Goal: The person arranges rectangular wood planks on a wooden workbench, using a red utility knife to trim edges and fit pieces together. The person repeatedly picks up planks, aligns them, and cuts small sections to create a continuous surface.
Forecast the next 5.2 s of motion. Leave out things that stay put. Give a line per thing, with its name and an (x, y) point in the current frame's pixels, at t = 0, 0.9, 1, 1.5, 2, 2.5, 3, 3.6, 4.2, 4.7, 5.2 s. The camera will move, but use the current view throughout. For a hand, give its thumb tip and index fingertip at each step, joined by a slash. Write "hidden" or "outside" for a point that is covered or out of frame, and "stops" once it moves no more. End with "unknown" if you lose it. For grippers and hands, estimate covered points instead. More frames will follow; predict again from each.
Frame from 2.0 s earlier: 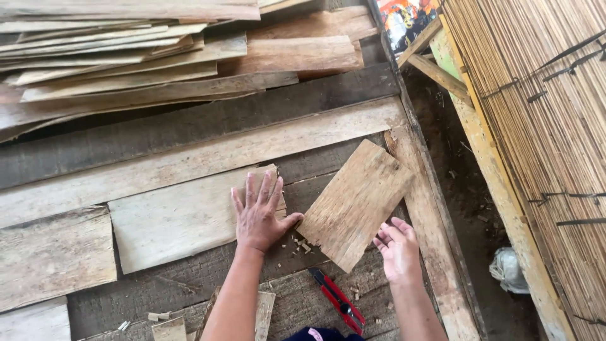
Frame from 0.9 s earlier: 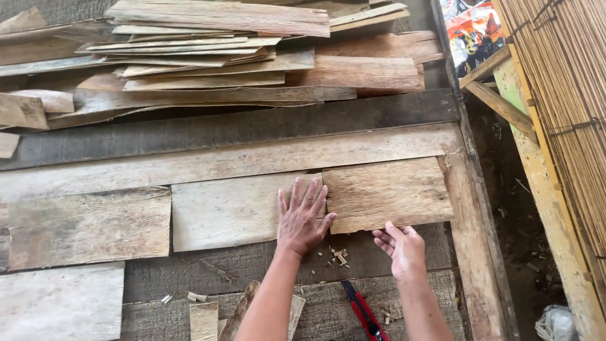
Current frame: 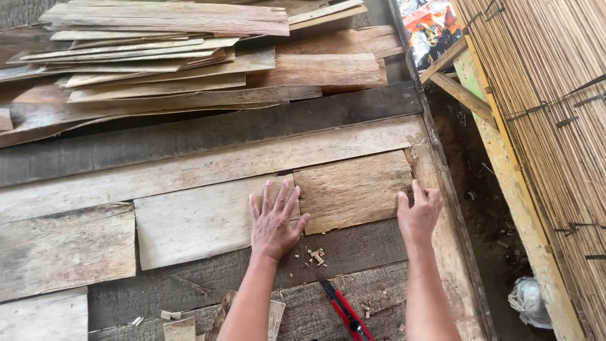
mottled brown cracked wood plank: (223, 314) (223, 314) (223, 314) (223, 314) (223, 314) (223, 314) (223, 314) (223, 314) (223, 314) (253, 340) outside
red utility knife: (347, 313) (347, 313) (347, 313) (347, 313) (347, 313) (347, 313) (347, 313) (347, 313) (345, 339) outside outside
bunch of small wood chips: (316, 256) (316, 256) (316, 256) (316, 256) (316, 256) (311, 259) (304, 291) (295, 334) hidden hidden hidden
left hand: (309, 217)/(298, 189) (309, 217)/(298, 190) (309, 218)/(298, 190) (308, 218)/(298, 189) (309, 217)/(301, 191) (276, 242)/(266, 221) (270, 319)/(262, 297) (284, 299)/(308, 295) outside outside outside
right hand: (401, 196)/(414, 182) (415, 219)/(419, 196) (419, 218)/(416, 198) (416, 217)/(414, 195) (415, 216)/(416, 193) (317, 270)/(310, 250) (328, 267)/(318, 261) outside (348, 310)/(351, 291) (262, 319)/(260, 298) (212, 331)/(211, 327)

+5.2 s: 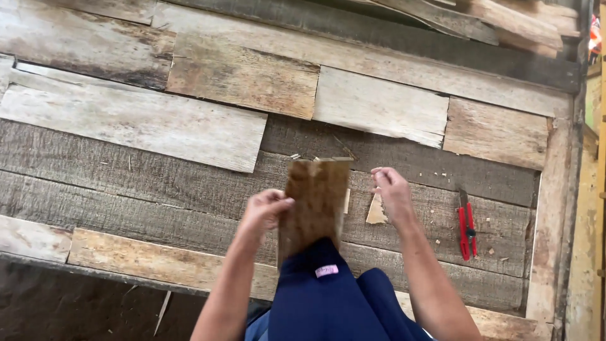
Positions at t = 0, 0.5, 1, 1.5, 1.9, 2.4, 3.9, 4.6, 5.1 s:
mottled brown cracked wood plank: (314, 208) (277, 197) (293, 195) stops
small rectangular ridged veneer scrap: (347, 201) (324, 194) (353, 180) (329, 205) (342, 211) (359, 212) (374, 208) (364, 209) (374, 212)
small jagged pale veneer scrap: (376, 210) (368, 203) (368, 203) (368, 203) (385, 176) (394, 182) hidden hidden hidden
left hand: (293, 203)/(284, 200) (249, 183)/(244, 182) (282, 171)/(289, 177) (311, 193)/(319, 195) (328, 198)/(332, 194) (341, 200)/(347, 197) (363, 207)/(357, 204) (353, 210)/(349, 205) (364, 212)/(358, 206)
right hand: (377, 177)/(371, 177) (317, 215)/(339, 176) (350, 196)/(356, 168) (349, 165)/(352, 164) (357, 200)/(356, 197) (373, 201)/(378, 199) (480, 222)/(503, 224) (423, 218)/(420, 209) (411, 211)/(415, 197)

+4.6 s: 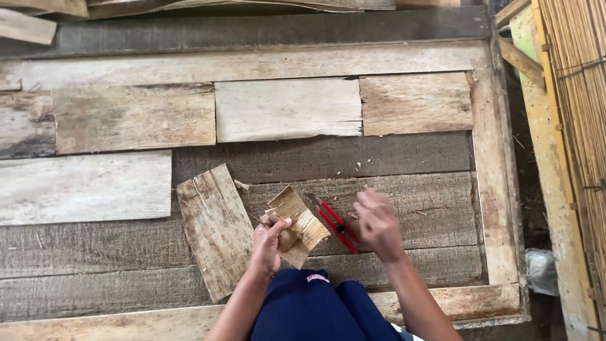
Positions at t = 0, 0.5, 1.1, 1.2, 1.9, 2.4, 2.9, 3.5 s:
mottled brown cracked wood plank: (217, 230) (217, 230) (217, 230) (217, 230) (216, 219) (308, 186) (332, 179) (332, 179)
small rectangular ridged veneer scrap: (299, 218) (306, 220) (321, 225) (320, 227) (231, 245) (226, 243) (221, 247) (229, 243)
left hand: (288, 223)/(284, 217) (295, 223)/(290, 218) (311, 229)/(307, 220) (310, 228)/(307, 221) (217, 252)/(215, 246) (211, 255)/(209, 249) (207, 259)/(206, 253) (214, 254)/(212, 249)
right hand: (359, 213)/(352, 204) (345, 209)/(343, 194) (365, 228)/(361, 226) (353, 231)/(349, 229) (242, 234)/(254, 229) (317, 211)/(328, 207) (223, 205)/(220, 184) (263, 260)/(257, 262)

